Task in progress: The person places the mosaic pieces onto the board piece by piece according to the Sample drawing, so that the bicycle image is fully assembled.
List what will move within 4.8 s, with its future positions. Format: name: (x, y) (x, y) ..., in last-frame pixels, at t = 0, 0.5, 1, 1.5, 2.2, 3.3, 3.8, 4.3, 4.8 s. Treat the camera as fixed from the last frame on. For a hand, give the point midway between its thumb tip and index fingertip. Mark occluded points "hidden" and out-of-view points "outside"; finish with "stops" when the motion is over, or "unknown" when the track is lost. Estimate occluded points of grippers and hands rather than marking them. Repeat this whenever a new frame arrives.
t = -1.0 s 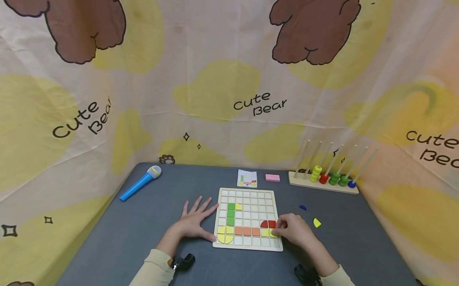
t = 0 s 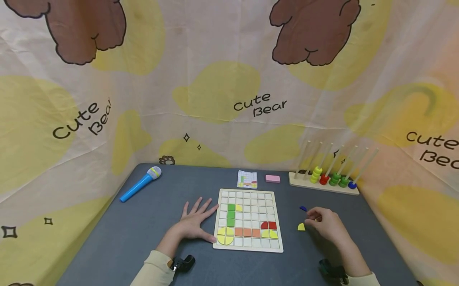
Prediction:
yellow quarter-circle mosaic piece: (316, 222) (316, 222) (316, 221) (310, 218) (294, 219) (275, 242) stops
right hand: (304, 220) (312, 221) (312, 224) (307, 221) (289, 220) (273, 241) stops

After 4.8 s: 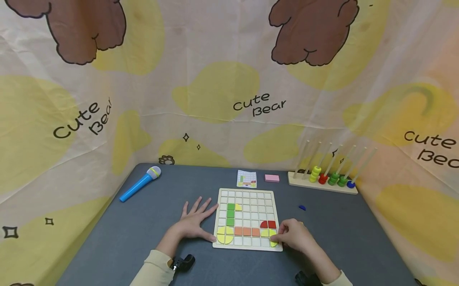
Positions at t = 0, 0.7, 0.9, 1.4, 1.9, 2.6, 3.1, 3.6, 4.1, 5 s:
yellow quarter-circle mosaic piece: (301, 226) (300, 226) (301, 226) (301, 225) (300, 221) (287, 221) (275, 231) (265, 237) (265, 240) (266, 241)
right hand: (273, 239) (297, 225) (298, 225) (299, 228) (297, 224) (285, 223) (273, 230) (265, 239) (263, 239) (276, 225)

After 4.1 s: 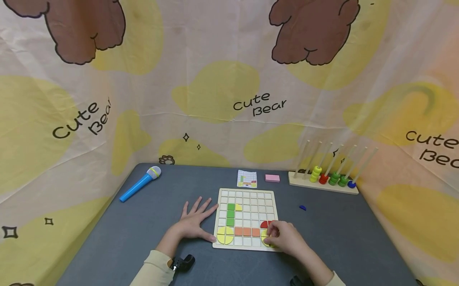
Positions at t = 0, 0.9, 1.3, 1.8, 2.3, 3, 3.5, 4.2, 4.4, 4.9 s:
small blue semicircle mosaic piece: (303, 207) (303, 207) (303, 207) (303, 206) (302, 207) (301, 205) (298, 205) (285, 212) (281, 214) (271, 219)
right hand: (263, 240) (276, 225) (290, 212) (300, 207) (300, 208) (298, 206) (293, 208) (283, 214) (280, 215) (270, 220)

